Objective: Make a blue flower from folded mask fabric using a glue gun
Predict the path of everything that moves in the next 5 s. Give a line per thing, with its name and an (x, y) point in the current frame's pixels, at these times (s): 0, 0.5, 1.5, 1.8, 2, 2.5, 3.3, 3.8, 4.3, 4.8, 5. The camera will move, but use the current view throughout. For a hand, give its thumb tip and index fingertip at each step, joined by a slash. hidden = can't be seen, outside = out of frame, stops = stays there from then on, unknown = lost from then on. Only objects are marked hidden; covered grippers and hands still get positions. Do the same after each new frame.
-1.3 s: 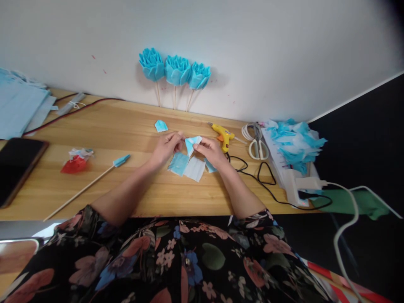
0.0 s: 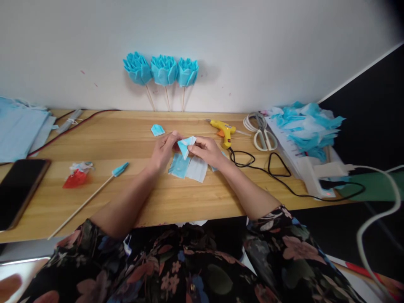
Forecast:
folded blue and white mask fabric piece: (186, 146) (186, 145) (189, 146) (185, 139) (183, 136) (179, 133) stops
yellow hot glue gun: (223, 130) (223, 130) (223, 130) (223, 130) (223, 130) (217, 127) (215, 122) (210, 126) stops
left hand: (180, 130)/(183, 146) (186, 139)/(182, 145) (191, 142)/(184, 148) (184, 136)/(180, 144) (180, 135)/(177, 142) (178, 131)/(174, 140) stops
right hand: (187, 148)/(192, 151) (187, 146)/(192, 151) (197, 132)/(195, 137) (222, 122)/(221, 128) (229, 132)/(236, 140) (224, 134)/(225, 131) (213, 131)/(210, 133) (210, 134)/(207, 137) (209, 134)/(208, 139) stops

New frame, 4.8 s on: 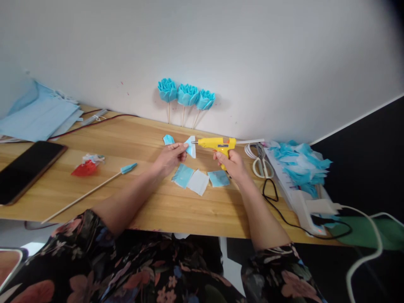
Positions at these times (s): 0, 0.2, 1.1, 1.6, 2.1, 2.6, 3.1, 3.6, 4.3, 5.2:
yellow hot glue gun: (218, 146) (218, 146) (216, 148) (214, 149) (213, 149) (211, 151) (218, 147) stops
left hand: (192, 142)/(185, 152) (191, 142)/(185, 153) (184, 139)/(178, 148) stops

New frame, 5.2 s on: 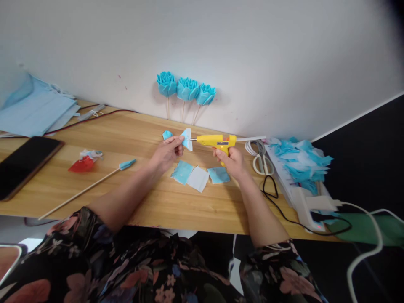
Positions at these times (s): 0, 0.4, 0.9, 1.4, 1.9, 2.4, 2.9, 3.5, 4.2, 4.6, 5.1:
folded blue and white mask fabric piece: (187, 139) (187, 139) (187, 139) (187, 139) (191, 142) stops
yellow hot glue gun: (218, 142) (217, 142) (217, 143) (233, 137) (226, 148) stops
left hand: (185, 136)/(180, 144) (185, 135)/(180, 144) (185, 135)/(179, 144) (187, 135)/(180, 144) (190, 138)/(183, 148) (194, 142)/(188, 150) (193, 138)/(185, 150) (195, 142)/(190, 149) (195, 142)/(188, 152) (195, 142)/(187, 152) (193, 139)/(186, 150)
right hand: (215, 151)/(213, 155) (215, 150)/(213, 154) (215, 151)/(215, 154) (229, 142)/(227, 146) (233, 144)/(235, 150) (213, 147)/(210, 156) (191, 157)/(192, 150) (190, 153)/(195, 155) (195, 152)/(198, 158) (195, 152)/(197, 158) (191, 154)/(194, 142)

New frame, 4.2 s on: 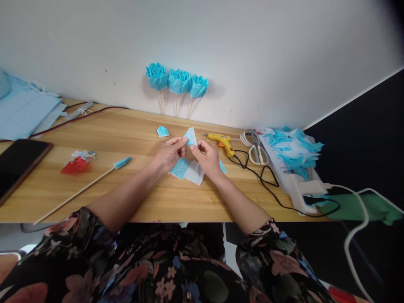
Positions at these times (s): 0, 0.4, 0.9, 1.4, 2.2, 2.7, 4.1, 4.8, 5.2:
right hand: (190, 146)/(195, 152) (191, 145)/(194, 152) (187, 148)/(189, 136) (191, 145)/(193, 132) (191, 146)/(193, 133) (191, 146)/(193, 133) (192, 145)/(195, 129) (191, 146)/(196, 126) (199, 140)/(199, 125)

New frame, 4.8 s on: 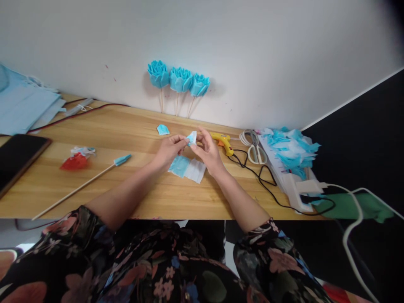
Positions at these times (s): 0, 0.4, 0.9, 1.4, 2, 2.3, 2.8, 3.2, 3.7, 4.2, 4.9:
folded blue and white mask fabric piece: (192, 138) (194, 140) (191, 137) (194, 138) (193, 140) (191, 138) (193, 139) (195, 141) (198, 145) stops
left hand: (191, 140)/(187, 147) (191, 140)/(187, 146) (189, 137)/(184, 143) (195, 140)/(188, 149) (193, 141)/(186, 148) (191, 140)/(184, 147) (193, 141)/(185, 148) (195, 144)/(187, 151) (200, 150)/(193, 153) (199, 145)/(195, 147) (195, 141)/(191, 149)
right hand: (192, 144)/(197, 124) (200, 138)/(200, 124) (192, 148)/(197, 124) (195, 143)/(200, 122) (197, 144)/(199, 122) (200, 144)/(200, 120) (210, 132)/(208, 133) (217, 128)/(211, 141) (199, 142)/(199, 125) (203, 138)/(202, 125) (210, 131)/(206, 121)

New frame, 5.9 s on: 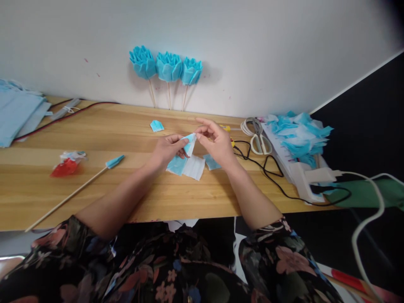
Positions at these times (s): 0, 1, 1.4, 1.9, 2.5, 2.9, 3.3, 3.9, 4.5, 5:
folded blue and white mask fabric piece: (189, 144) (186, 144) (184, 144) (186, 139) (190, 141) (190, 143) (190, 142) (189, 144) (183, 137) (181, 137)
left hand: (193, 139)/(188, 145) (190, 133)/(186, 141) (187, 137)/(184, 141) (186, 134)/(184, 138) (187, 135)/(188, 140) (188, 136)/(185, 140) (188, 133)/(187, 138) (188, 140)/(185, 143) (181, 133)/(177, 138) (180, 132)/(175, 137)
right hand: (197, 135)/(194, 120) (196, 139)/(186, 125) (194, 140)/(184, 127) (196, 133)/(193, 120) (195, 138)/(189, 124) (194, 140)/(188, 125) (195, 140)/(188, 125) (193, 141)/(188, 126) (206, 122)/(202, 129) (206, 125)/(207, 145)

